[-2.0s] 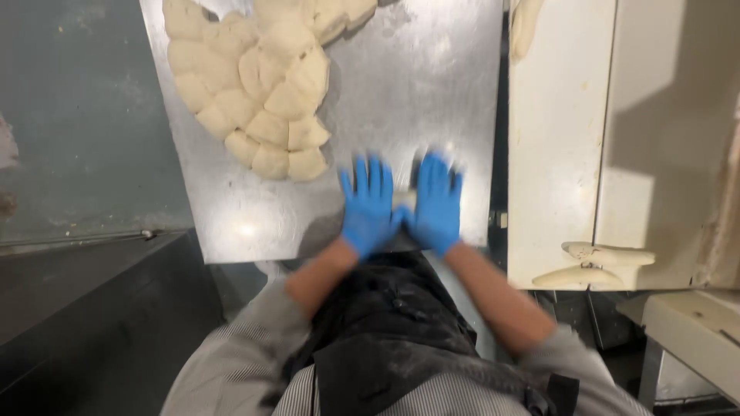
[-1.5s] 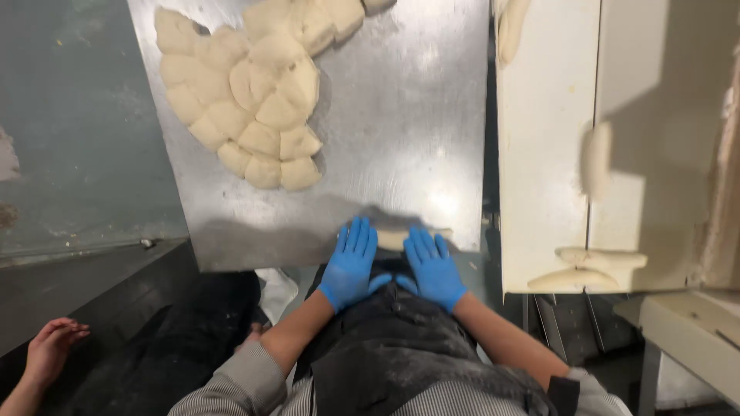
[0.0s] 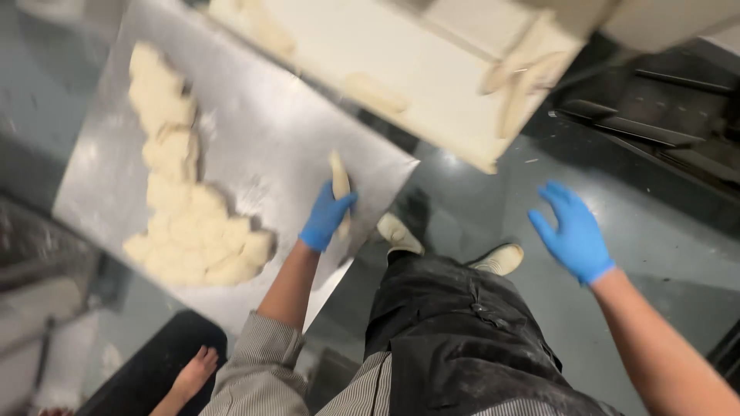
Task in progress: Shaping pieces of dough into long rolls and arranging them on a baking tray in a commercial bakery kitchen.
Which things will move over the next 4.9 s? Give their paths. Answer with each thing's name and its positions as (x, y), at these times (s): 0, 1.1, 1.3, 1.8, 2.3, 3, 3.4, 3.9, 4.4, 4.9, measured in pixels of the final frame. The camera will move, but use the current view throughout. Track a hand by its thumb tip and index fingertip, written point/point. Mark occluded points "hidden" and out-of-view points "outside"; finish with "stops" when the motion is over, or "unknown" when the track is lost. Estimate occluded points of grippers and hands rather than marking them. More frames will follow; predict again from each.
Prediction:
long dough roll: (341, 191) outside outside outside hidden hidden hidden hidden hidden hidden
long dough roll: (272, 32) (272, 32) (272, 32) (272, 32) (272, 32) (272, 32) (316, 19) (283, 176) (334, 212) (343, 219)
left hand: (354, 196)/(350, 188) outside outside outside outside (480, 265)/(447, 245) (392, 240)/(371, 224) (251, 152)/(243, 155) (366, 213)/(334, 196) (392, 252)/(376, 221)
right hand: (527, 215)/(536, 190) outside outside outside outside (374, 39)/(370, 39) (323, 33)/(330, 27) (253, 146)/(263, 141) (361, 215)/(331, 178) (384, 224)/(357, 187)

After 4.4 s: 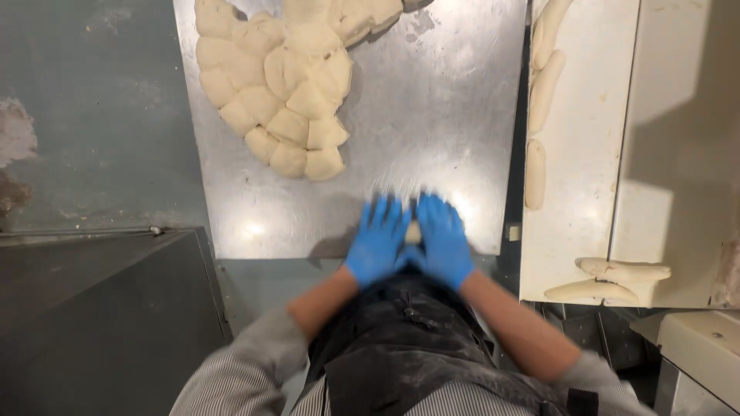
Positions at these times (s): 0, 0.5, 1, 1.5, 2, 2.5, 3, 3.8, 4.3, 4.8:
long dough roll: (413, 232) (411, 243) (425, 167) (474, 253) outside outside outside outside hidden hidden
left hand: (410, 240)/(404, 199) (391, 285)/(410, 255) (419, 185)/(421, 126) (447, 255)/(458, 238) outside outside outside outside outside (520, 388)/(507, 340)
right hand: (407, 239)/(422, 189) (414, 265)/(431, 220) (472, 106)/(511, 64) (526, 317)/(554, 297) outside outside outside outside outside/(594, 401) (530, 158)/(530, 150)

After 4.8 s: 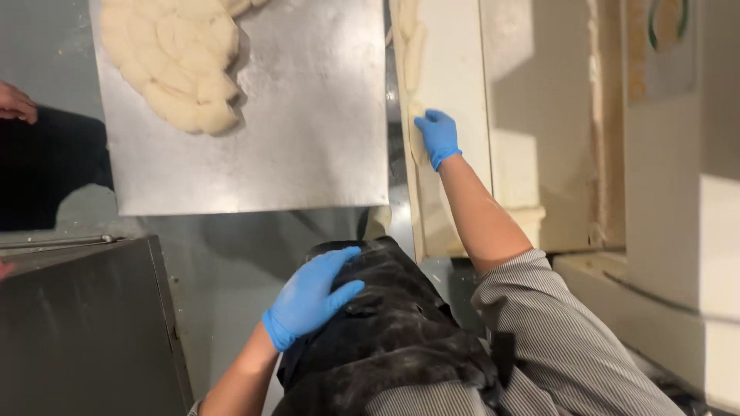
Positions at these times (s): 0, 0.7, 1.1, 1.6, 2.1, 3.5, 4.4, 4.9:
long dough roll: (417, 129) (347, 54) (313, 106) (308, 123) (306, 176) (324, 136) outside outside
left hand: (359, 291)/(355, 252) (307, 142)/(314, 122) (319, 55)/(310, 33) (315, 127)/(291, 91) (299, 208)/(298, 163) (317, 141)/(325, 140) outside outside
right hand: (417, 125)/(421, 122) (346, 73)/(352, 62) (320, 52)/(326, 36) (313, 123)/(339, 84) (314, 210)/(331, 164) (455, 307)/(479, 298) outside outside

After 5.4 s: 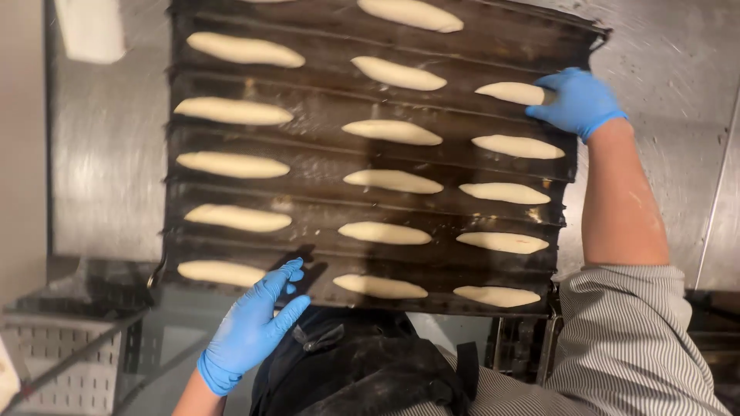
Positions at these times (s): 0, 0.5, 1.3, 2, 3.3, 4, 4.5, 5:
left hand: (304, 305)/(295, 263) outside outside outside outside outside outside outside
right hand: (529, 110)/(536, 86) (107, 386)/(97, 366) outside outside outside outside outside outside

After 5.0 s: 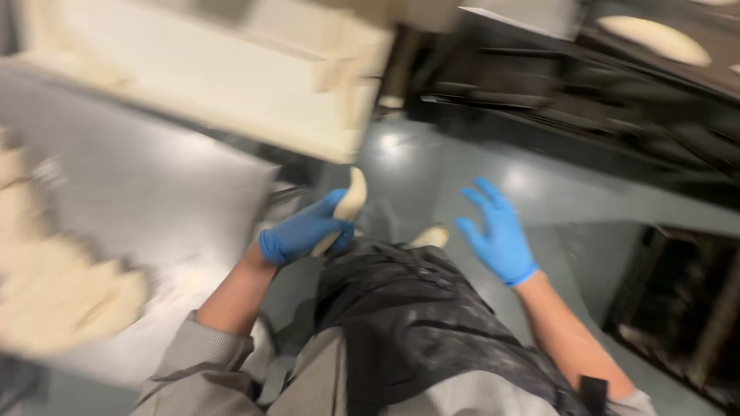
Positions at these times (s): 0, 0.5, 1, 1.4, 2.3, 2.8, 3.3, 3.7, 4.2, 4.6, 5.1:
long dough roll: (346, 208) (642, 214) outside outside outside outside outside outside outside outside hidden
dark grooved baking tray: (659, 40) (659, 40) (659, 40) (659, 40) (648, 54) (625, 28) (667, 32) (656, 63) (666, 72) (694, 69) (701, 86)
left hand: (344, 224)/(357, 205) (655, 218)/(700, 208) (729, 97)/outside outside outside outside outside outside outside outside outside
right hand: (456, 227)/(466, 191) (639, 243)/(612, 210) outside outside outside/(725, 133) (628, 96)/(604, 100) (668, 93)/(647, 89) (637, 107)/(626, 108) (627, 123)/(616, 126) (641, 126)/(627, 125) outside

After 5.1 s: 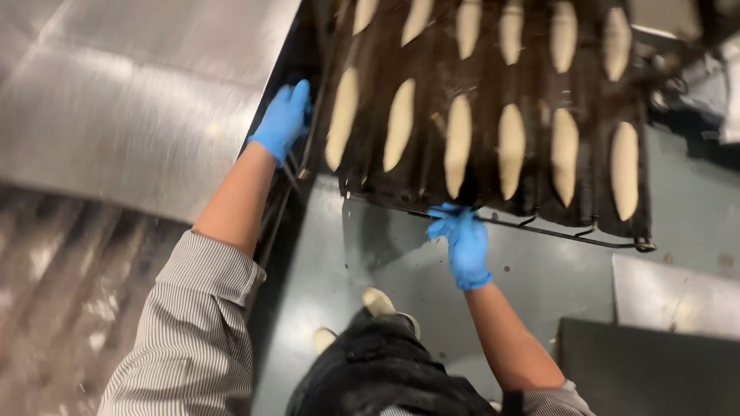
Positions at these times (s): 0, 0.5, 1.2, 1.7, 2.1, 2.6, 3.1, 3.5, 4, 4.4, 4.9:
left hand: (303, 92)/(304, 104) (431, 291)/(441, 295) outside outside outside outside outside outside outside outside outside
right hand: (460, 214)/(442, 211) (520, 72)/(507, 98) outside outside unknown

